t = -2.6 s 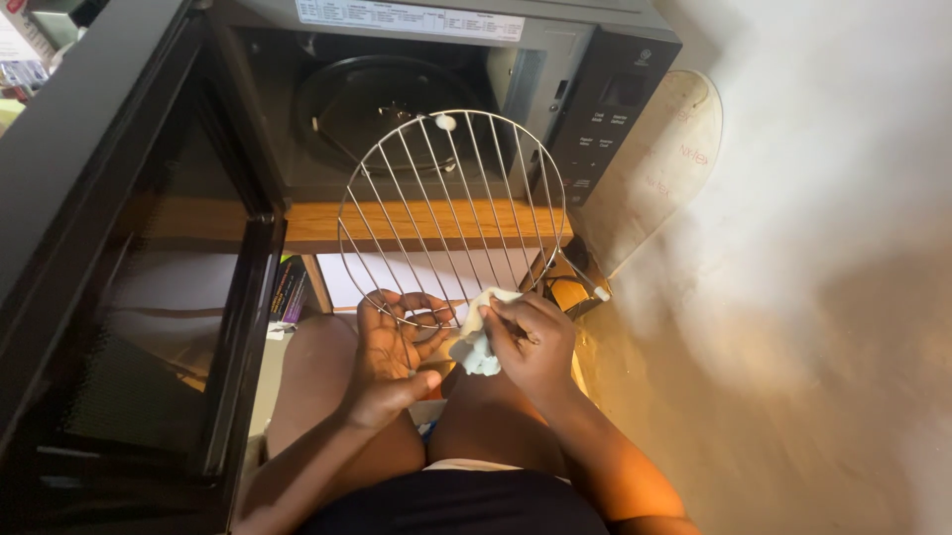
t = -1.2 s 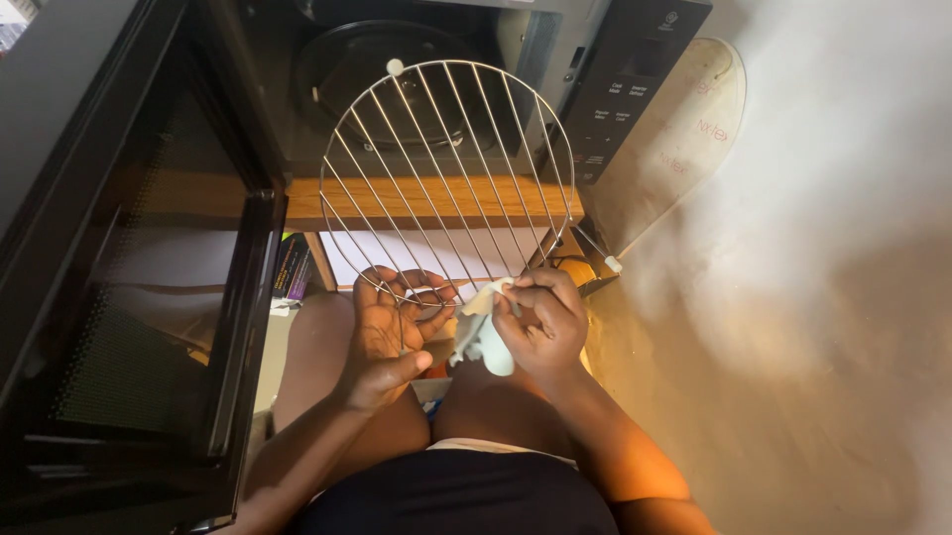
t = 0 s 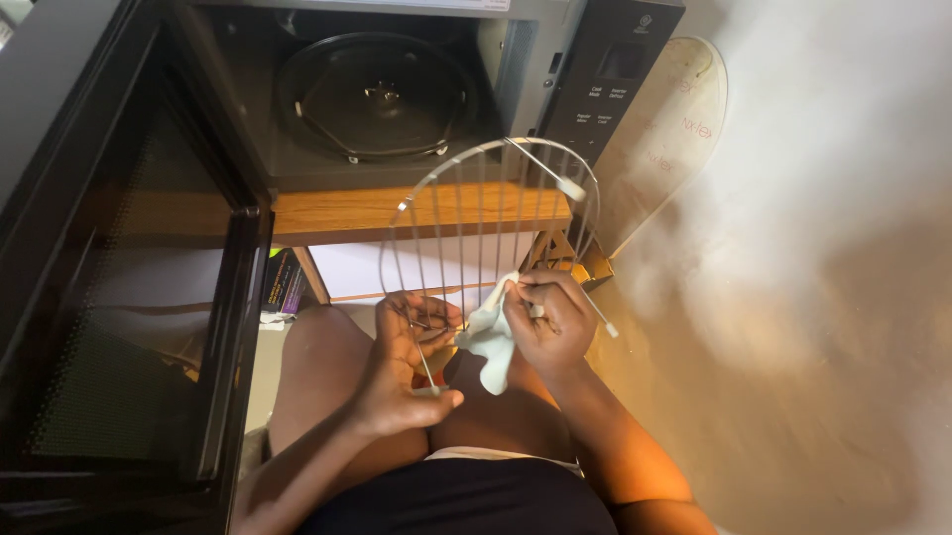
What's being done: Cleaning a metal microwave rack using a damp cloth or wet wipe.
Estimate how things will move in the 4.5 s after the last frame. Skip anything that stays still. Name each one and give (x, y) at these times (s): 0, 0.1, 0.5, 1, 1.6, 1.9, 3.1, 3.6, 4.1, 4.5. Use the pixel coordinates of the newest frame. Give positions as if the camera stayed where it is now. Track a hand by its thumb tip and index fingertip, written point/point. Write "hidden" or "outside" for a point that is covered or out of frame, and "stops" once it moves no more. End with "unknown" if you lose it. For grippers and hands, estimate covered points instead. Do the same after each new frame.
round metal wire rack: (488, 238) (499, 253) (510, 268) (514, 274) (517, 279) (509, 273) (457, 222) (461, 222) (440, 209) (458, 220)
pale cleaning cloth: (489, 333) (496, 333) (510, 319) (522, 313) (530, 297) (519, 301) (483, 322) (509, 330) (462, 310) (457, 325)
left hand: (455, 395)/(424, 305) (464, 401)/(433, 308) (470, 411)/(446, 323) (484, 412)/(457, 326) (489, 416)/(459, 334) (480, 410)/(453, 332) (432, 359)/(404, 292) (430, 357)/(408, 292) (431, 362)/(395, 294) (455, 377)/(413, 303)
right hand: (507, 285)/(524, 292) (516, 282)/(533, 293) (540, 267)/(559, 281) (551, 264)/(564, 244) (559, 253)/(579, 220) (538, 263)/(559, 221) (506, 303)/(496, 292) (542, 308)/(548, 298) (473, 316)/(465, 300) (464, 286)/(463, 266)

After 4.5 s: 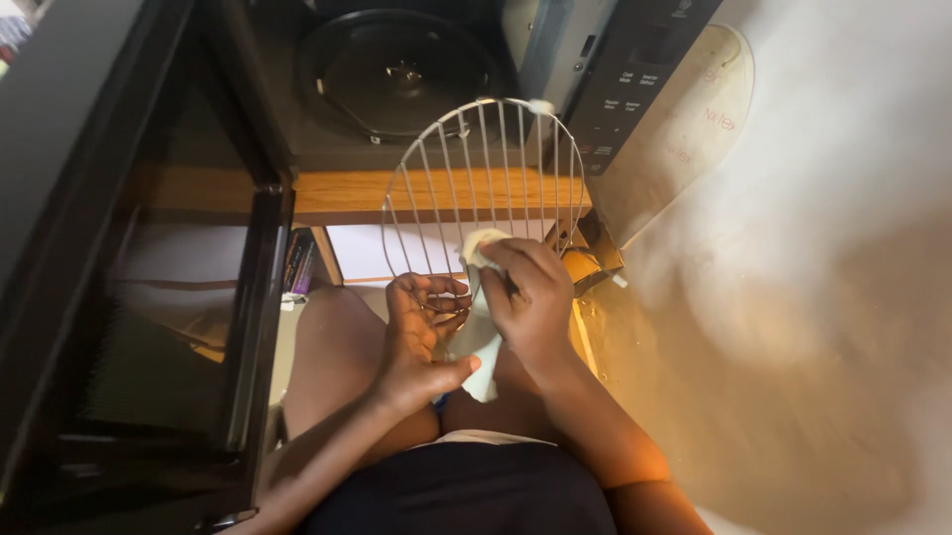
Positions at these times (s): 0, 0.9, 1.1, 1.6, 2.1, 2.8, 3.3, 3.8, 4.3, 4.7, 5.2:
round metal wire rack: (482, 204) (462, 200) (440, 187) (434, 203) (450, 225) (444, 215) (434, 205) (445, 213) (454, 233) (450, 231) (435, 201)
pale cleaning cloth: (479, 309) (448, 261) (439, 295) (417, 313) (452, 241) (422, 292) (395, 321) (390, 312) (415, 275) (408, 272) (388, 313)
left hand: (475, 360)/(433, 286) (446, 356)/(402, 256) (417, 328)/(364, 230) (405, 310)/(362, 226) (434, 339)/(388, 240) (418, 328)/(375, 232) (395, 315)/(353, 222) (401, 319)/(373, 228) (415, 332)/(391, 241) (412, 330)/(382, 234) (359, 313)/(345, 222)
right hand: (487, 270)/(488, 250) (472, 191)/(465, 180) (459, 252)/(437, 230) (427, 263)/(406, 242) (468, 123)/(466, 100) (428, 220)/(415, 204) (393, 303)/(377, 278) (380, 288)/(368, 262) (420, 176)/(411, 158) (402, 188)/(390, 171) (346, 304)/(332, 272)

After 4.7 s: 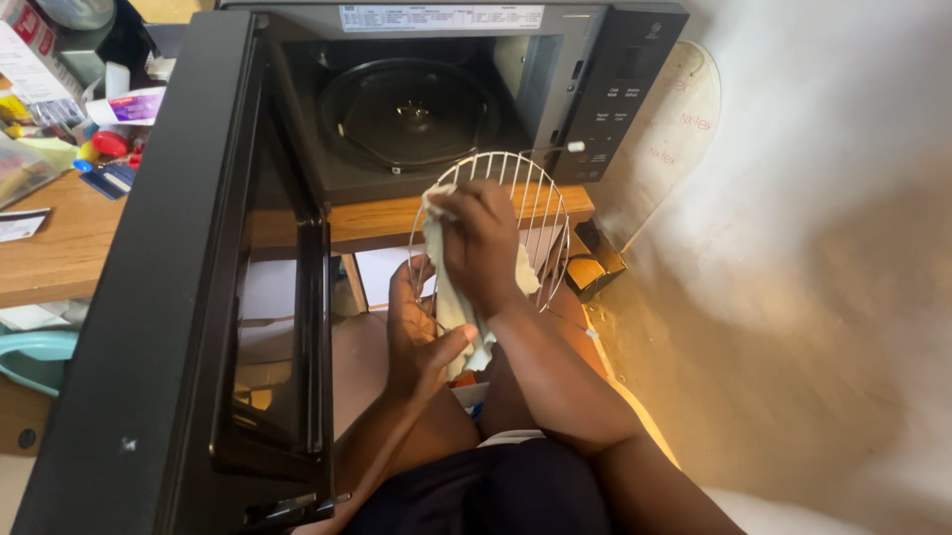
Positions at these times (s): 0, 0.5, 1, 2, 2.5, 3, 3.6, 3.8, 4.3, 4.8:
round metal wire rack: (489, 242) (475, 218) (475, 210) (470, 219) (477, 231) (480, 246) (485, 241) (486, 244) (487, 253) (483, 255)
pale cleaning cloth: (457, 282) (445, 319) (451, 304) (491, 321) (457, 315) (464, 282) (474, 324) (470, 323) (471, 295) (467, 305)
left hand: (468, 330)/(429, 252) (423, 320)/(397, 245) (431, 330)/(396, 246) (440, 318)/(399, 251) (451, 323)/(418, 254) (466, 329)/(426, 254) (455, 324)/(422, 255) (451, 319)/(421, 251) (466, 327)/(423, 247) (467, 329)/(420, 247)
right hand: (444, 211)/(435, 198) (407, 316)/(395, 287) (452, 269)/(441, 252) (469, 276)/(461, 264) (421, 281)/(409, 259) (437, 190)/(433, 181) (425, 293)/(410, 273) (420, 287)/(411, 263) (442, 205)/(448, 198) (430, 229)/(430, 216)

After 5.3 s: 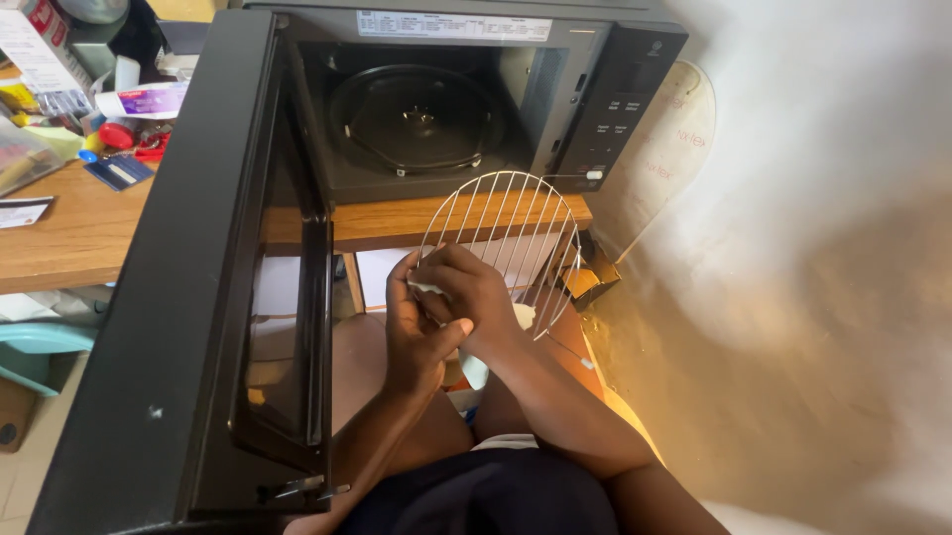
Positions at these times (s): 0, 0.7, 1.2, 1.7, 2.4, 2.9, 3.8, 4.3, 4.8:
round metal wire rack: (497, 257) (506, 263) (485, 257) (505, 297) (515, 288) (510, 291) (505, 298) (511, 290) (509, 288)
pale cleaning cloth: (476, 330) (482, 331) (525, 300) (536, 302) (558, 302) (536, 304) (511, 314) (538, 299) (541, 298)
left hand: (462, 327)/(422, 258) (471, 328)/(420, 245) (479, 328)/(406, 241) (498, 368)/(451, 256) (459, 303)/(475, 280) (465, 304)/(470, 295) (457, 304)/(464, 295) (452, 303)/(463, 294) (442, 298)/(458, 289)
right hand: (427, 295)/(416, 276) (462, 264)/(455, 244) (555, 254)/(554, 239) (537, 238)/(534, 227) (586, 232)/(584, 223) (551, 263)/(531, 236) (527, 266)/(498, 252) (554, 234)/(551, 217) (558, 234)/(564, 221)

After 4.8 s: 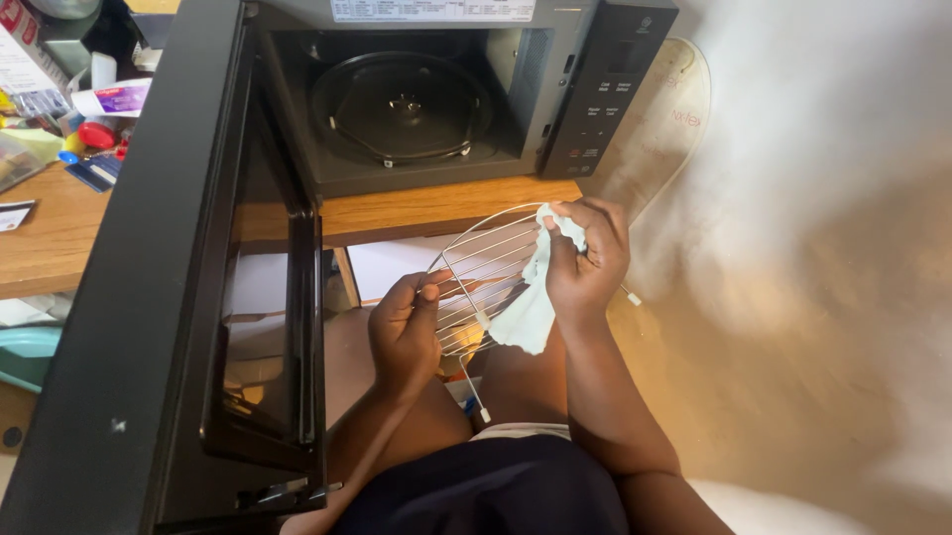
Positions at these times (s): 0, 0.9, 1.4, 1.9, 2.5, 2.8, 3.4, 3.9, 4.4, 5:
pale cleaning cloth: (534, 285) (490, 303) (525, 282) (532, 285) (505, 301) (511, 294) (445, 303) (501, 316) (539, 280) (509, 293)
left hand: (434, 289)/(450, 279) (439, 290)/(454, 281) (435, 293)/(453, 280) (430, 294)/(445, 278) (428, 294)/(442, 281) (433, 294)/(445, 282) (406, 291)/(415, 279) (410, 288)/(413, 283) stops
right hand: (550, 220)/(555, 206) (483, 262)/(471, 247) (547, 224)/(537, 209) (552, 212)/(557, 203) (511, 247)/(497, 225) (524, 235)/(516, 214) (437, 292)/(425, 269) (499, 244)/(483, 224) (569, 196)/(576, 193) (528, 220)/(522, 207)

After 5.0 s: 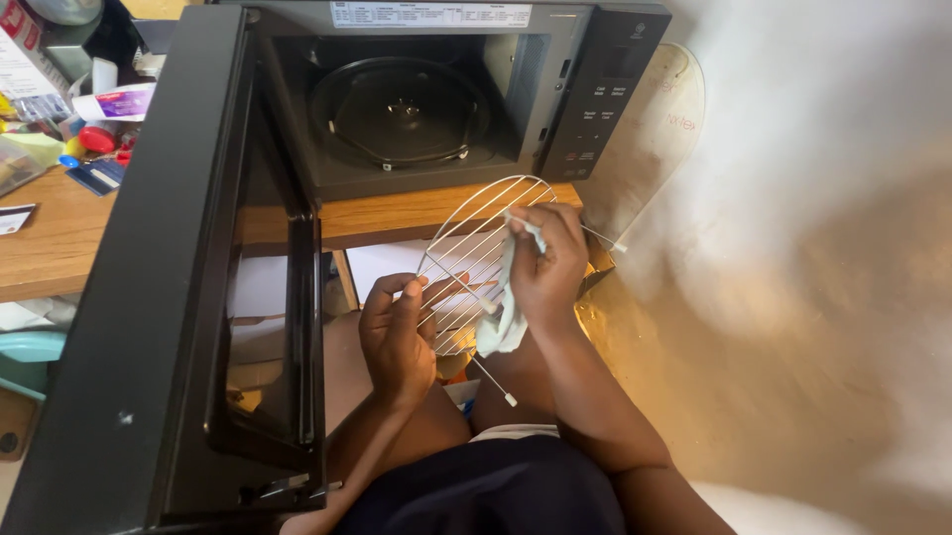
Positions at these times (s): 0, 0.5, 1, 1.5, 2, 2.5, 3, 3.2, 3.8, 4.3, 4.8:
round metal wire rack: (489, 265) (488, 265) (497, 262) (485, 254) (493, 261) (491, 261) (480, 254) (484, 258) (492, 268) (513, 254) (505, 249)
pale cleaning cloth: (506, 294) (495, 309) (445, 312) (489, 332) (533, 284) (517, 295) (475, 319) (496, 322) (534, 293) (545, 284) (527, 291)
left hand: (410, 289)/(417, 287) (413, 286)/(424, 282) (404, 287)/(423, 261) (402, 287)/(415, 277) (413, 295)/(433, 262) (414, 298)/(433, 261) (402, 292)/(418, 265) (407, 291)/(423, 265) (419, 290)/(432, 266) (458, 311)/(464, 271) (451, 308)/(470, 264)
right hand: (523, 222)/(517, 209) (490, 249)/(485, 235) (444, 308)/(424, 289) (469, 281)/(470, 268) (567, 210)/(560, 187) (541, 224)/(530, 204) (476, 279)/(455, 257) (489, 261)/(477, 244) (551, 220)/(547, 206) (579, 214)/(577, 208) (544, 221)/(542, 210)

